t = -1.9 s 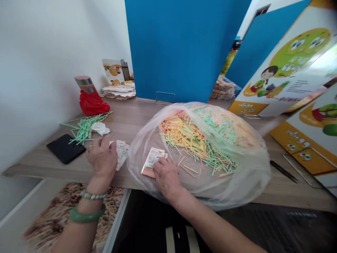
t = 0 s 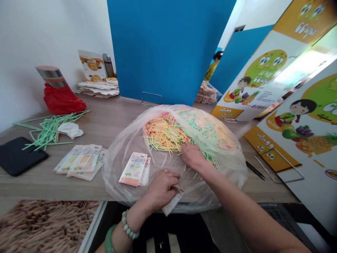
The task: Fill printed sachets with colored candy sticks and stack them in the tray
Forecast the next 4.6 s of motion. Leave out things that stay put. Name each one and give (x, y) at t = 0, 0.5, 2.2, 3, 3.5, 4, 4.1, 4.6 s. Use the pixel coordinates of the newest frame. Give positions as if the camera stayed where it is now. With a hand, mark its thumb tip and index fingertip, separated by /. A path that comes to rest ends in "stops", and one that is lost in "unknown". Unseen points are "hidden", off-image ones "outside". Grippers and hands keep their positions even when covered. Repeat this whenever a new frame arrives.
printed candy sachet: (173, 201) (172, 200) hidden hidden hidden (162, 175) (160, 178) (163, 182)
bunch of colored candy sticks: hidden (193, 143) hidden hidden hidden hidden hidden (179, 157)
right hand: (186, 151)/(183, 150) (193, 145)/(189, 143) unknown

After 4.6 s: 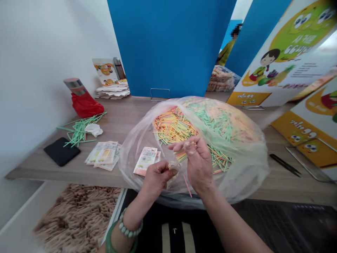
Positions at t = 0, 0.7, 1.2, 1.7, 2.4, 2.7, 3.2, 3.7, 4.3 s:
printed candy sachet: (172, 174) (172, 176) (174, 170) (178, 161) (114, 155) (114, 150) (107, 155) stops
bunch of colored candy sticks: (183, 150) (176, 163) (175, 158) hidden hidden hidden hidden hidden hidden
left hand: (179, 169)/(170, 174) (178, 171)/(173, 174) (178, 160)/(175, 171) (179, 152)/(182, 151) (110, 144)/(112, 143) (112, 150)/(111, 144) (167, 168)/(171, 166) (168, 169)/(173, 167) (170, 171)/(174, 170)
right hand: (188, 140)/(189, 144) (179, 154)/(177, 159) (179, 154)/(177, 158) (184, 154)/(182, 150) (188, 180)/(188, 184) (186, 182)/(188, 185) (174, 153)/(174, 146) (175, 144)/(181, 140) (190, 139)/(189, 137)

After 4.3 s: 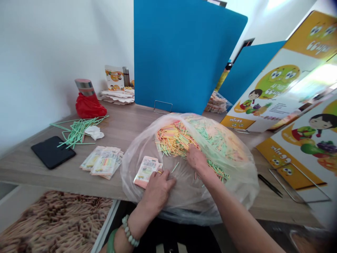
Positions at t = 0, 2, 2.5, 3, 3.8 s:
bunch of colored candy sticks: hidden hidden hidden (200, 169) (190, 178)

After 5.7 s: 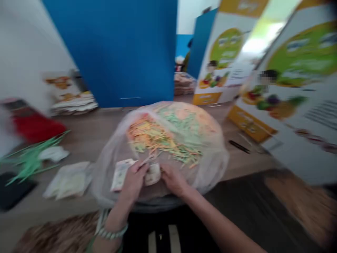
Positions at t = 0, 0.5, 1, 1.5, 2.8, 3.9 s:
printed candy sachet: hidden (146, 173) (145, 178) (141, 177) (137, 174) (69, 177)
bunch of colored candy sticks: hidden (162, 173) (156, 167) hidden hidden hidden
right hand: (160, 172)/(155, 174) (159, 172)/(158, 176) (152, 167)/(152, 172) (160, 162)/(160, 165) (148, 174)/(145, 169) (126, 174)/(132, 173)

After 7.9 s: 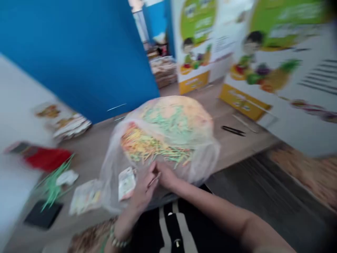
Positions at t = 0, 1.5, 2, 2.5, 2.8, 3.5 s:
printed candy sachet: (154, 179) (137, 186) (135, 188) (135, 185) (137, 185) (135, 169)
bunch of colored candy sticks: hidden (124, 167) (132, 171) (136, 169) (135, 167) hidden
left hand: (161, 177)/(160, 178) (140, 178)/(138, 185) (139, 178)/(142, 180) (142, 176)/(146, 179) (139, 173)/(142, 179) (134, 161)/(139, 157)

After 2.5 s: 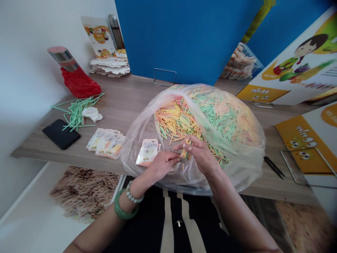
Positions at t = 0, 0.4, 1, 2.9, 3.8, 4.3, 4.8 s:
printed candy sachet: (174, 164) (174, 164) (179, 148) (110, 144) stops
printed candy sachet: (147, 152) (147, 152) (147, 152) (150, 149) (160, 154) (164, 145) (173, 158)
left hand: (182, 159)/(184, 164) (178, 153)/(177, 161) (181, 140)/(182, 137) (147, 147)/(148, 152) (157, 148)/(162, 145) (161, 146)/(166, 147) (173, 152)/(175, 146)
right hand: (183, 145)/(181, 147) (182, 143)/(181, 144) (187, 144)/(186, 143) (151, 153)/(146, 155) (171, 126)/(171, 125) (187, 132)/(186, 134) (170, 151)/(166, 151)

